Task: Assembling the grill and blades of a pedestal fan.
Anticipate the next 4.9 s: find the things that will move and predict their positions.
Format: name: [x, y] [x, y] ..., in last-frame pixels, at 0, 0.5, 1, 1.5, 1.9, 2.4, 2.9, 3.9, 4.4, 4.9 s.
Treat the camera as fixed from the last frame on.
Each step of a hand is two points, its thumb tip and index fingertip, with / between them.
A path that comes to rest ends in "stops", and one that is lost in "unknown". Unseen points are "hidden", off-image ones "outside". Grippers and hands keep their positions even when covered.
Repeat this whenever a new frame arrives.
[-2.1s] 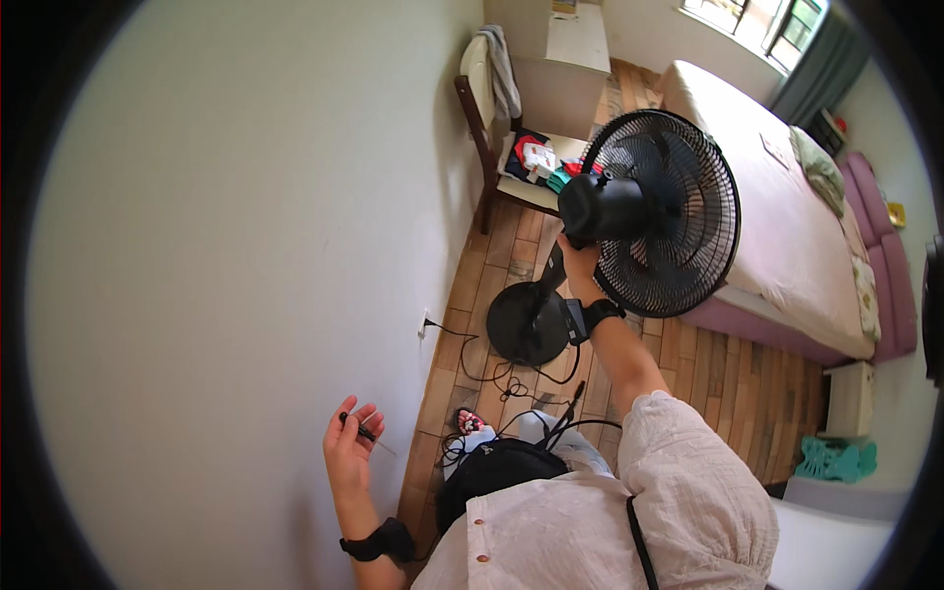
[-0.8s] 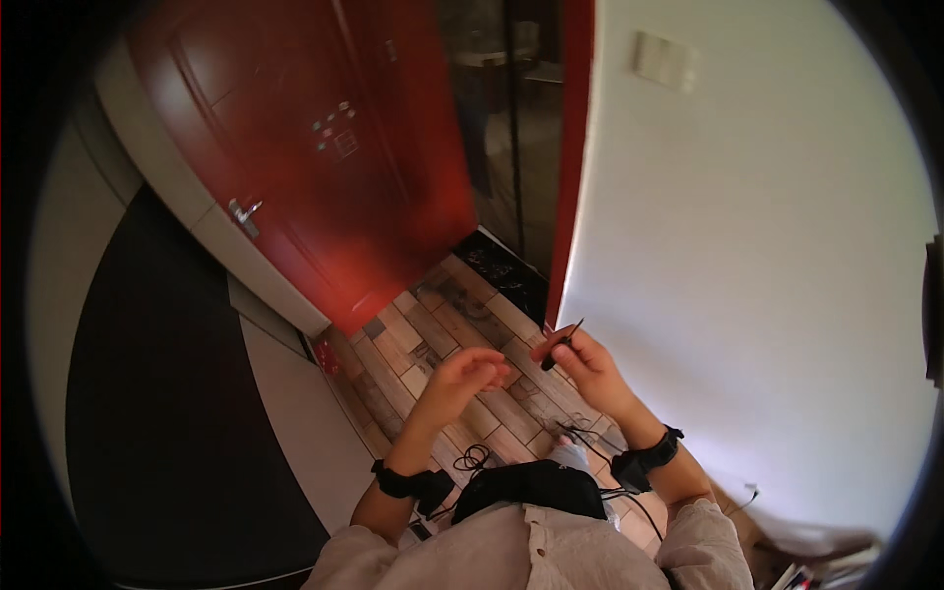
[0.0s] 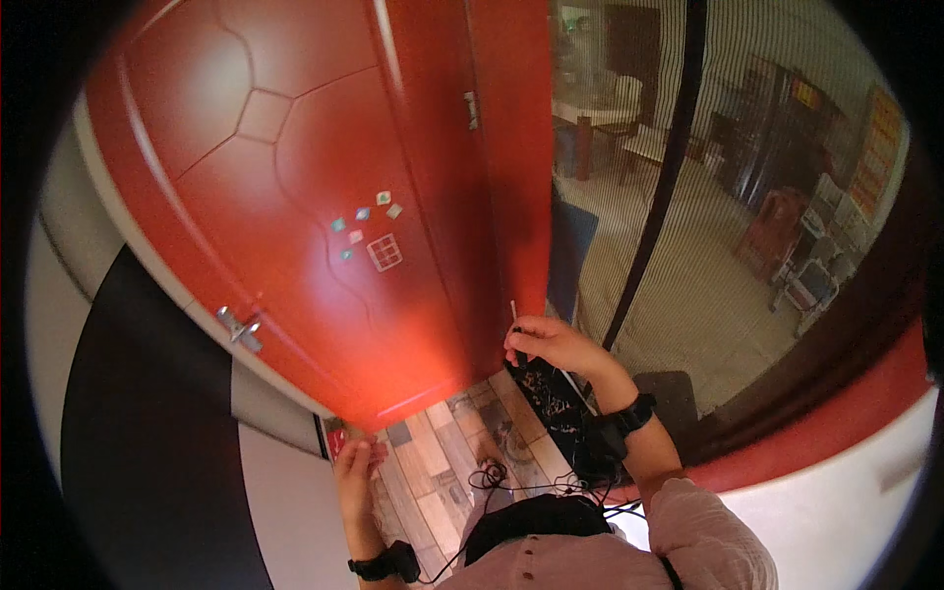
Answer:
small black-handled screwdriver: [518, 336] [658, 234] [682, 193] [797, 279] [822, 327] [847, 307] hidden hidden hidden hidden
black fan grill retaining ring: hidden hidden [805, 290] [805, 290] [805, 290] [805, 290] [796, 289] [839, 276] [886, 344] [911, 383]
striped mesh door curtain: [671, 177] [690, 190] [693, 196] [772, 300] [772, 300] [772, 300] [772, 300] hidden hidden hidden
left hand: [363, 442]/[372, 438] [518, 215]/[523, 220] [674, 177]/[677, 167] [689, 169]/[687, 173] [802, 216]/[803, 220] [795, 212]/[794, 216] [784, 222]/[783, 226] [847, 237]/[846, 234] [891, 312]/[889, 315] [919, 339]/[913, 343]
right hand: [513, 331]/[513, 343] [650, 228]/[650, 236] [682, 193]/[683, 199] [798, 275]/[794, 279] [824, 321]/[822, 326] [840, 298]/[839, 304] [819, 290]/[824, 295] [863, 282]/[863, 282] [894, 323]/[897, 317] unknown

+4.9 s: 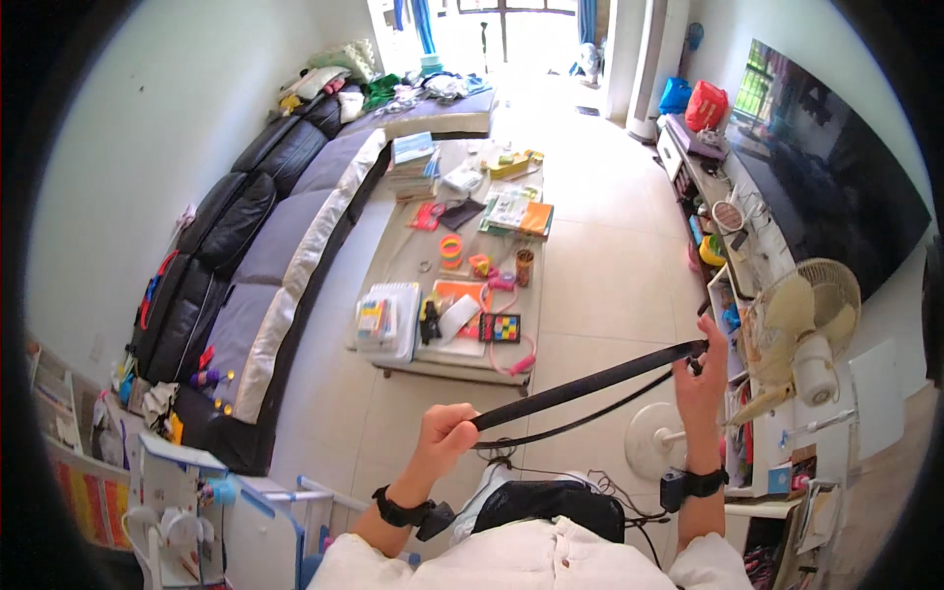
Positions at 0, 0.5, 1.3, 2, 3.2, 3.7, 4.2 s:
small black-handled screwdriver: [696, 363] [694, 192] [676, 109] [587, 51] [506, 29] [497, 25] [491, 28]
black fan grill retaining ring: [587, 395] [642, 240] [576, 81] [568, 71] [513, 47] [489, 39] [488, 46]
left hand: [470, 420]/[471, 436] [627, 219]/[627, 224] [592, 74]/[594, 77] [562, 50]/[561, 51] [504, 27]/[505, 28] [494, 24]/[495, 25] [488, 27]/[489, 29]
right hand: [682, 352]/[700, 320] [684, 184]/[679, 170] [675, 107]/[675, 107] [587, 52]/[586, 50] [541, 6]/[538, 1] unknown

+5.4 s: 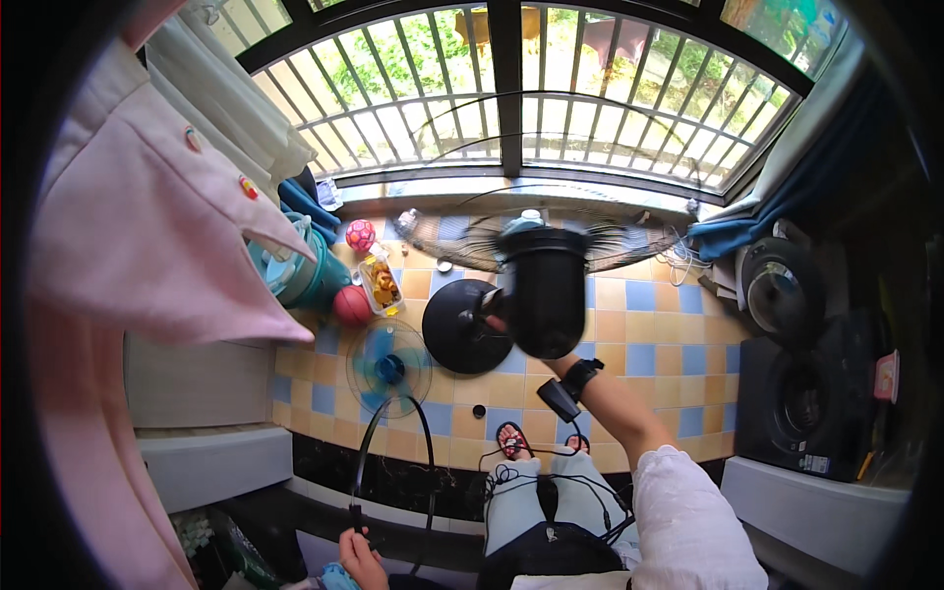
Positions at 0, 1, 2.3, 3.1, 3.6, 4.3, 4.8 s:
small black-handled screwdriver: [366, 544] [434, 500] [431, 500] [444, 477] [451, 464] hidden hidden
black fan grill retaining ring: [395, 479] [480, 447] [452, 449] [439, 437] [447, 443] [522, 392] [521, 422]
black pedestal fan stand with rear grill: [504, 301] [718, 365] [694, 332] stops
round black fan blade cap: [479, 410] [479, 410] [479, 410] [479, 410] [482, 404] [543, 390] [514, 395]
left hand: [358, 529]/[364, 525] [430, 485]/[436, 485] [420, 491]/[425, 492] [437, 471]/[442, 471] [440, 462]/[447, 461] [532, 383]/[539, 378] [501, 397]/[511, 401]
right hand: [500, 312]/[510, 285] [751, 336]/[756, 344] [574, 326]/[574, 323] [585, 435]/[589, 432] [487, 410]/[483, 396] [545, 400]/[546, 371] [512, 400]/[513, 376]

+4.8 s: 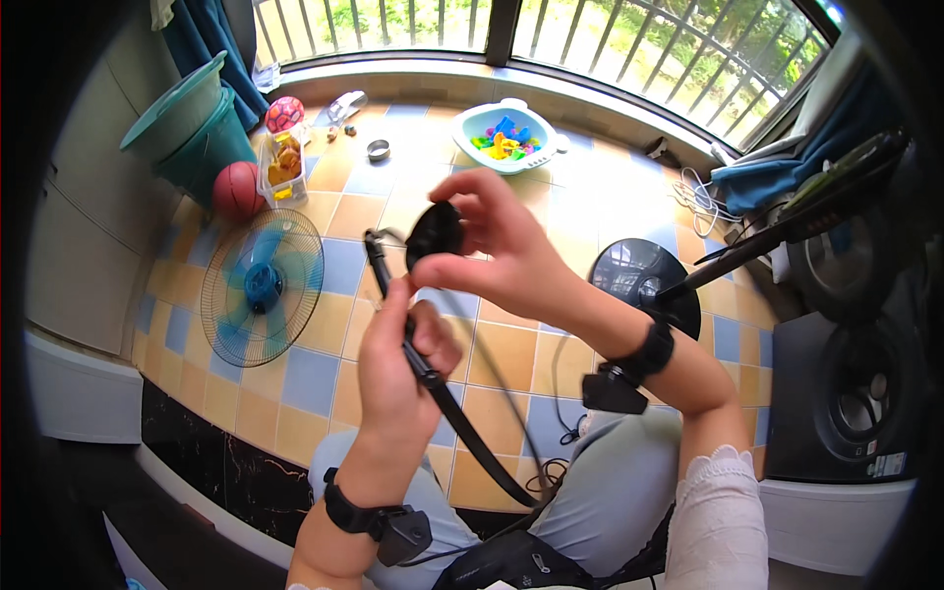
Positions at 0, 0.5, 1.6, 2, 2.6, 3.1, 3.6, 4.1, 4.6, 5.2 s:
black fan grill retaining ring: [454, 372] [431, 252] [386, 234] [364, 242] [376, 228] [385, 194] [394, 207] [382, 227] [374, 240] [380, 242]
round black fan blade cap: [435, 240] [692, 319] [480, 206] [432, 190] [408, 221] [409, 197] [446, 206] [443, 221] [439, 235] [443, 239]
light blue basin of colorful toys: [504, 137] [504, 137] [504, 137] [504, 137] [504, 137] [504, 137] [504, 137] [509, 136] [617, 158] [631, 160]
left hand: [395, 281]/[424, 296] [509, 268]/[506, 276] [463, 187]/[469, 211] [420, 179]/[433, 197] [390, 216]/[396, 231] [390, 196]/[398, 209] [423, 211]/[431, 223] [421, 228]/[430, 239] [417, 239]/[426, 250] [422, 242]/[429, 253]
right hand: [428, 278]/[440, 202] [686, 314]/[683, 301] [490, 204]/[490, 199] [590, 45]/[603, 56] [666, 145]/[693, 157] [620, 170]/[638, 169] [607, 167]/[608, 174] [557, 154]/[555, 157] [650, 205]/[646, 208] [642, 197]/[638, 204]

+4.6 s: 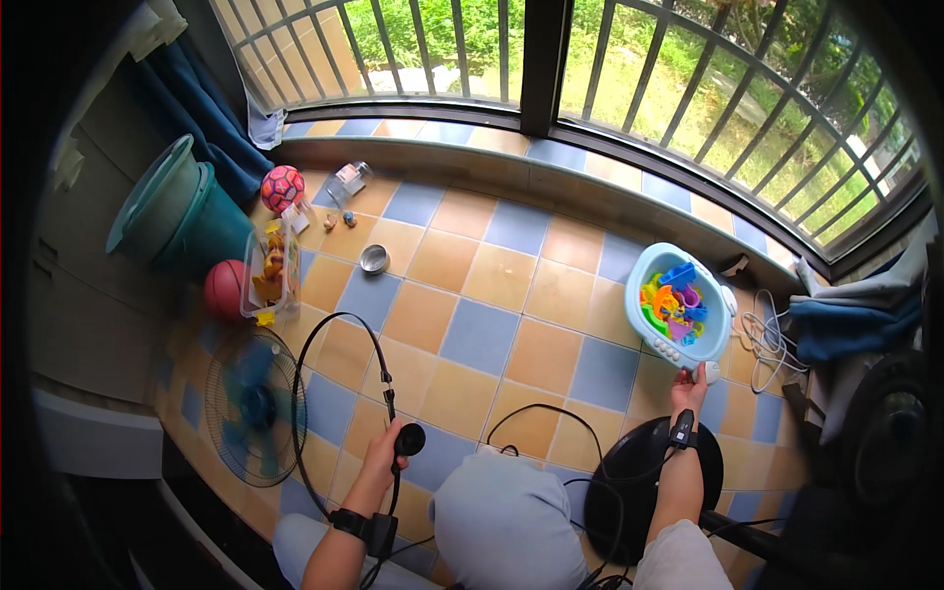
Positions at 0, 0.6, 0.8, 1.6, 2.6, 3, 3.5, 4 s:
black fan grill retaining ring: [345, 420] [351, 425] [344, 430] [341, 436] stops
round black fan blade cap: [409, 440] [413, 449] [410, 451] [407, 467] [405, 488] stops
light blue basin of colorful toys: [677, 305] [694, 312] [629, 299] [467, 333] [438, 297] stops
left hand: [394, 419]/[403, 434] [398, 425]/[405, 440] [395, 428]/[402, 444] [393, 446]/[400, 460] [394, 468]/[405, 478] stops
right hand: [703, 361]/[699, 360] [697, 348]/[691, 352] [658, 342]/[658, 348] [535, 353]/[533, 353] [451, 278]/[451, 280] [407, 314]/[407, 300] [456, 284]/[471, 268] [426, 328]/[438, 330]

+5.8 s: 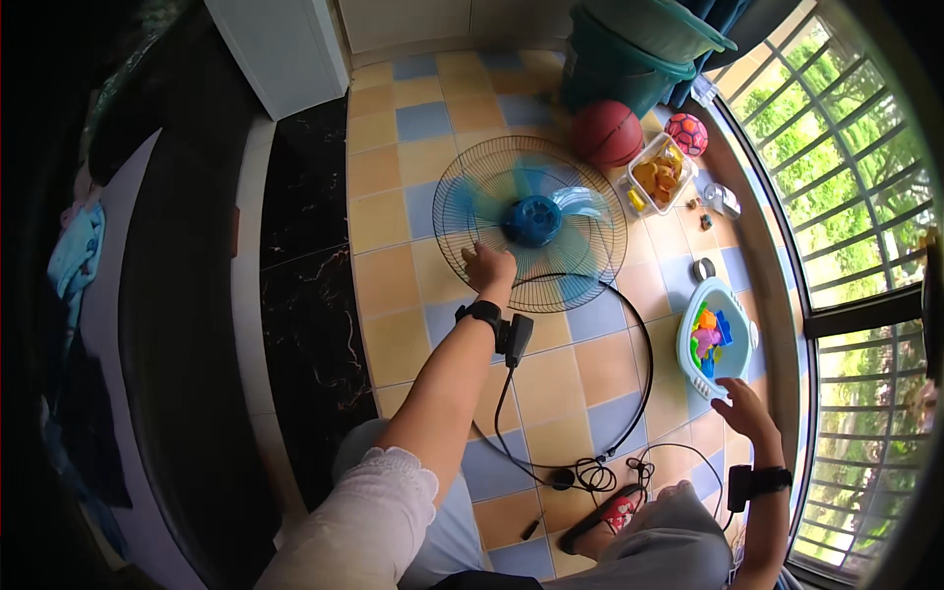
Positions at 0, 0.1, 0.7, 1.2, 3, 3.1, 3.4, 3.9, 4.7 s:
translucent blue fan blade: [534, 220] [543, 222] [563, 198] [833, 377] [825, 511] [815, 502] [822, 505] [791, 483] [784, 500]
left hand: [503, 254]/[484, 258] [529, 267]/[506, 265] [577, 270]/[548, 252] [743, 450]/[765, 403] [780, 411]/[775, 435] [772, 406]/[767, 430] [775, 395]/[774, 426] [786, 389]/[778, 414] [778, 389]/[766, 397]
right hand: [716, 403]/[721, 382] [714, 422]/[718, 401] [711, 544]/[722, 526] [772, 426]/[784, 406] [770, 530]/[797, 526] [766, 528]/[794, 524] [761, 528]/[784, 520] [761, 526]/[784, 520] [755, 523]/[773, 520]

